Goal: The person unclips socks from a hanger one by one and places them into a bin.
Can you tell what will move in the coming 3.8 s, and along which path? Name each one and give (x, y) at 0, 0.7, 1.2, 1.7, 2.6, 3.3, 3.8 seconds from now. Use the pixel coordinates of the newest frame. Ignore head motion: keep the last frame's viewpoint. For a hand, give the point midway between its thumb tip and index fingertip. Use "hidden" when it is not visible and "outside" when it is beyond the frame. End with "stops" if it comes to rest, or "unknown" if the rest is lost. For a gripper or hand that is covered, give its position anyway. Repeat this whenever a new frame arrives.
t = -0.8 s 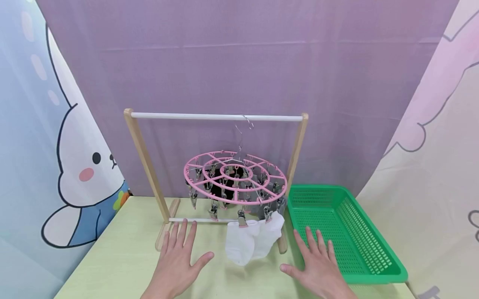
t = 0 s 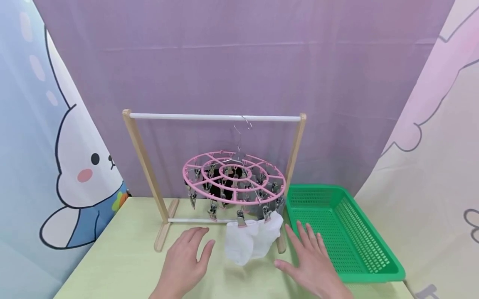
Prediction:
white sock: (239, 244) (239, 244) (239, 244) (241, 242) (238, 254) (249, 258) (263, 246)
left hand: (210, 237) (229, 226) (239, 215) (241, 216) (243, 221) (238, 220) (232, 217)
right hand: (278, 240) (274, 233) (266, 230) (255, 225) (245, 234) (251, 244) (269, 233)

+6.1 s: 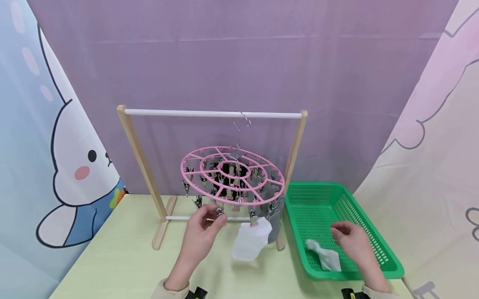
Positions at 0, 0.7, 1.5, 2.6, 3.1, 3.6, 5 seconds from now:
white sock: (251, 239) (251, 239) (248, 240) (245, 245) (243, 247) (240, 250) (253, 261)
left hand: (224, 214) (223, 213) (223, 213) (231, 214) (238, 218) (239, 216) (233, 216)
right hand: (330, 228) (298, 213) (261, 227) (252, 232) (248, 235) (244, 237) (256, 244)

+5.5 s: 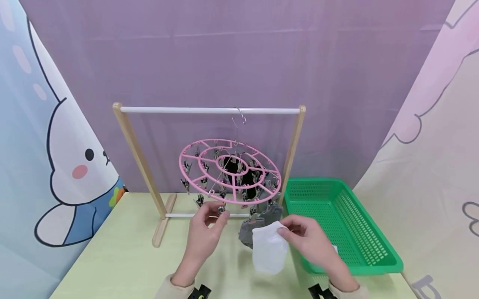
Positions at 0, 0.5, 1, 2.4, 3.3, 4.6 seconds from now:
white sock: (269, 248) (288, 232) (312, 221) (322, 248) stops
gray sock: (249, 233) (249, 233) (249, 233) (249, 233) (249, 233) (235, 239)
left hand: (225, 210) (221, 208) (216, 205) (213, 206) (213, 206) (207, 204)
right hand: (275, 230) (297, 212) (327, 201) (315, 224) (260, 226) (238, 228)

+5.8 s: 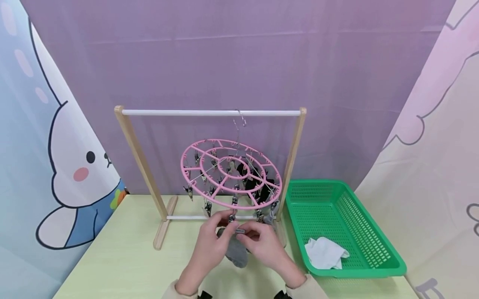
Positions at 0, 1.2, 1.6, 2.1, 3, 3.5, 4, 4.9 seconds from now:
gray sock: (236, 249) (251, 252) (264, 245) (287, 234) (328, 224) (325, 242) (312, 258) (312, 258)
left hand: (236, 218) (222, 212) (217, 210) (212, 208) (199, 206) stops
right hand: (234, 234) (251, 240) (268, 233) (293, 221) (336, 211) (330, 233) (316, 229) (269, 226)

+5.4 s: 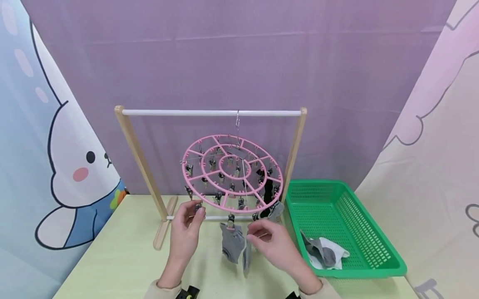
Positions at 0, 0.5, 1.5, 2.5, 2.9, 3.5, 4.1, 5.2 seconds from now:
gray sock: (233, 243) (232, 243) (230, 246) (231, 251) (232, 252) (237, 256) (256, 256) (307, 227)
left hand: (201, 207) (202, 207) (200, 213) (232, 220) (232, 223) (229, 220) (226, 216) (208, 211)
right hand: (245, 234) (235, 235) (236, 233) (234, 235) (234, 235) (237, 240) (258, 238) (318, 210)

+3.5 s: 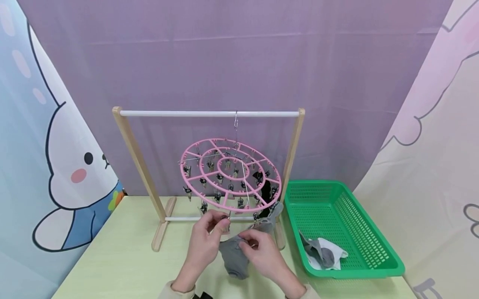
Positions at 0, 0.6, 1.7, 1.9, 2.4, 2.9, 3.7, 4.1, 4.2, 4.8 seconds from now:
gray sock: (234, 257) (253, 257) (304, 228) (318, 220) (348, 217) (342, 230) (386, 232) stops
left hand: (227, 221) (224, 217) (207, 212) (205, 213) stops
right hand: (236, 241) (257, 239) (316, 210) (327, 203) (341, 204) (327, 222) (299, 216) (279, 219) (275, 220) (252, 232)

